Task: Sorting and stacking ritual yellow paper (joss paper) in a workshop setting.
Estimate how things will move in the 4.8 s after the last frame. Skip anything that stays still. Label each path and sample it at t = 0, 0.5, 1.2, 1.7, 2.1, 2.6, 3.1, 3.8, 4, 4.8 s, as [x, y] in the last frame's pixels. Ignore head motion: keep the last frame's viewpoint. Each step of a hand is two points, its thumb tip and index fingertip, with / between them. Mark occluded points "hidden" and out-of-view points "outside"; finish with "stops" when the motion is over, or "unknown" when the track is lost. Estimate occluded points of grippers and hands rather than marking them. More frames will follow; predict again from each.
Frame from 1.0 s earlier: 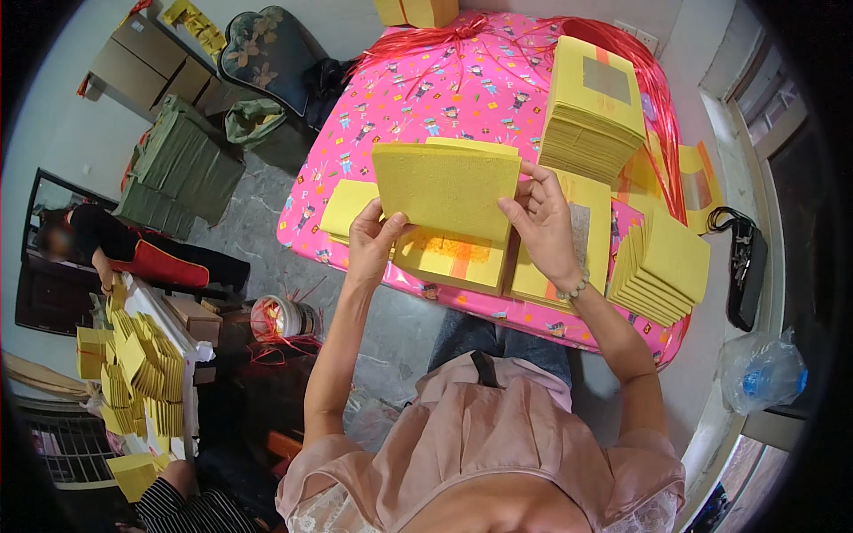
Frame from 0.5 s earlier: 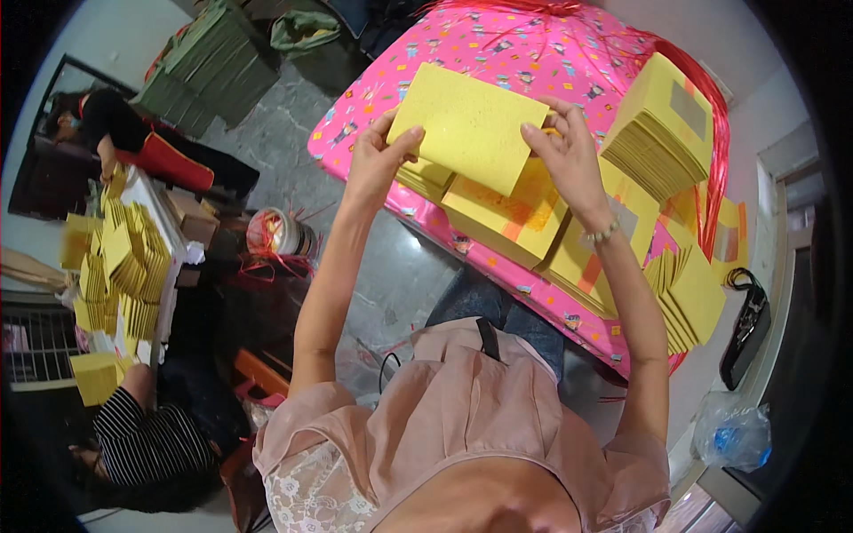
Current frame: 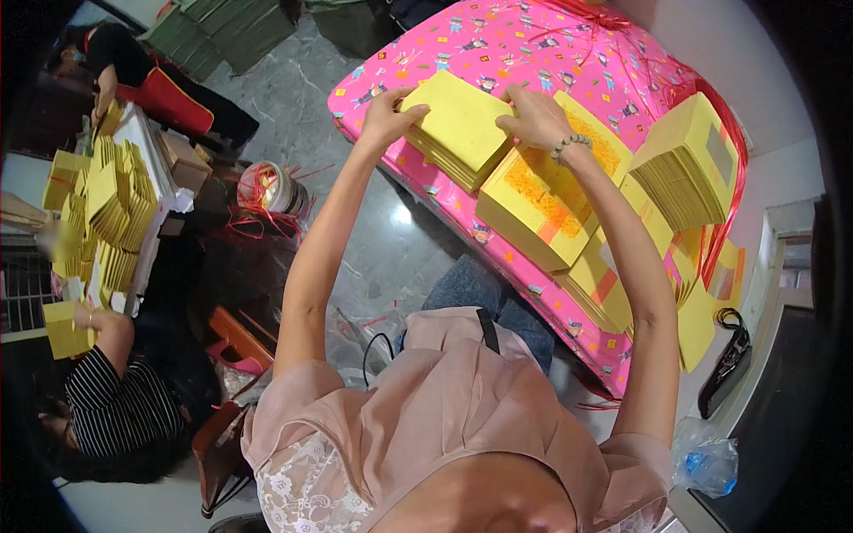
yellow joss paper with gold foil: [557, 176] [557, 176] [557, 176] [557, 176] [557, 176] [576, 170] [576, 171] [580, 165] [588, 159] [586, 142]
left hand: [427, 106]/[418, 91] [437, 113]/[423, 97] [477, 140]/[468, 112] [475, 148]/[468, 110] [469, 134]/[461, 107] [515, 208]/[525, 186] [512, 214]/[521, 202] [523, 206]/[526, 194] [523, 191]/[535, 180] [577, 189]/[597, 147]
right hand: [498, 118]/[507, 100] [508, 134]/[514, 118] [509, 139]/[515, 120] [539, 145]/[544, 131] [559, 254]/[575, 229] [560, 239]/[562, 239] [560, 235]/[560, 234] [564, 232]/[566, 228] [572, 221]/[584, 211] [612, 132]/[614, 135]

